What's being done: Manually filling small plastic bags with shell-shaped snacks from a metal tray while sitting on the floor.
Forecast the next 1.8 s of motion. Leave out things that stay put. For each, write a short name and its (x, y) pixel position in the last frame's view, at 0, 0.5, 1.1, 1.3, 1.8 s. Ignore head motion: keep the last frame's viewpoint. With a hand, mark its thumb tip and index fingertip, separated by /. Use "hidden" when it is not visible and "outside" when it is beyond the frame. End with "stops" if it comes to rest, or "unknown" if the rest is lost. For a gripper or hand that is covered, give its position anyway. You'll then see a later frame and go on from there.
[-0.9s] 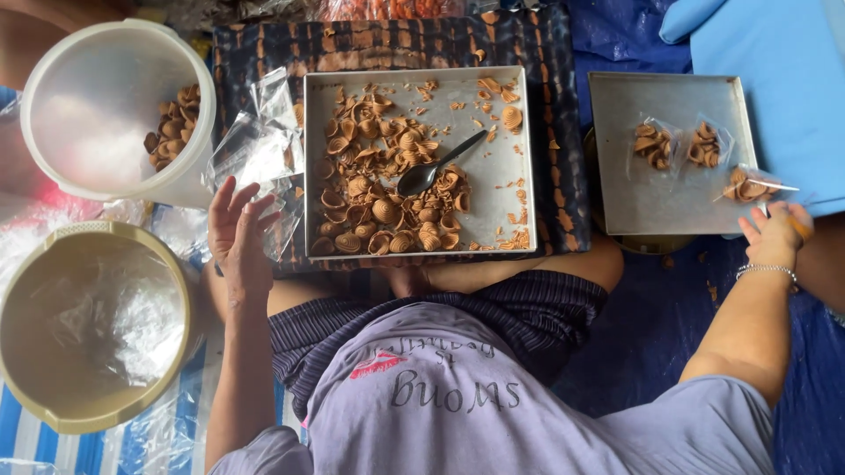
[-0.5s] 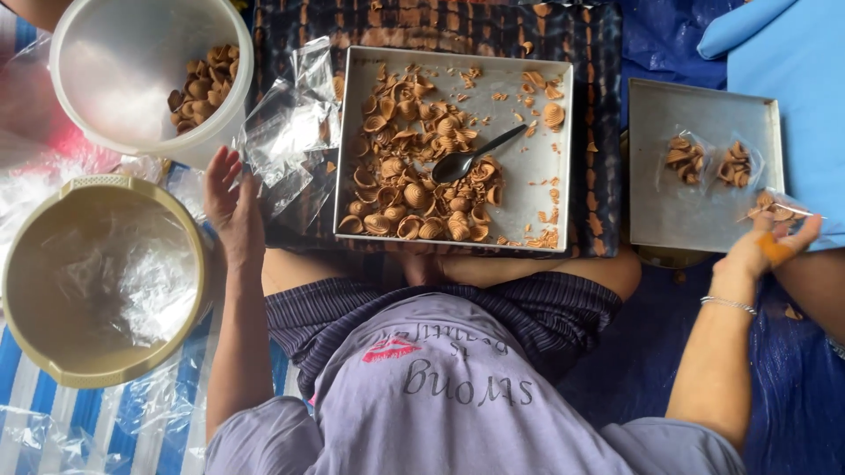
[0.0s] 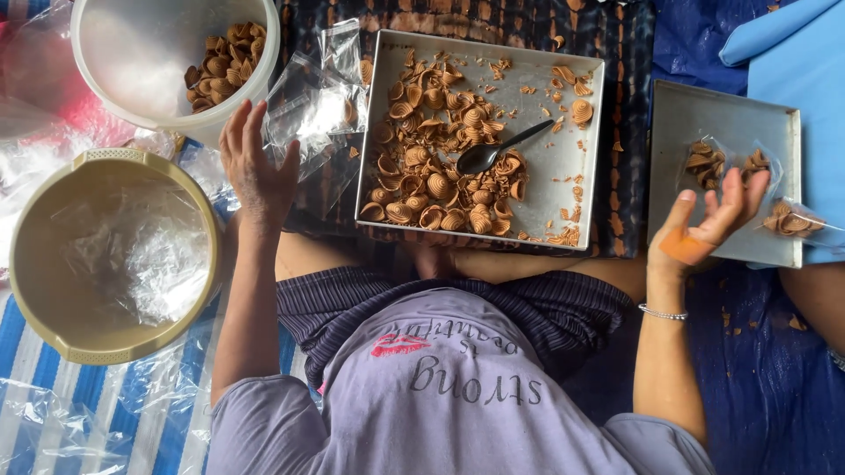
small empty clear plastic bag: (301, 106) (296, 91) (390, 129) (395, 145) (411, 159)
left hand: (294, 145)/(265, 105) (291, 105)/(295, 98) (351, 137)/(364, 124) (376, 160)/(373, 134) (393, 179)/(398, 163)
right hand: (688, 195)/(734, 170) (630, 197)/(649, 180) (441, 147)/(454, 75) (460, 138)/(442, 76) (403, 197)/(408, 169)

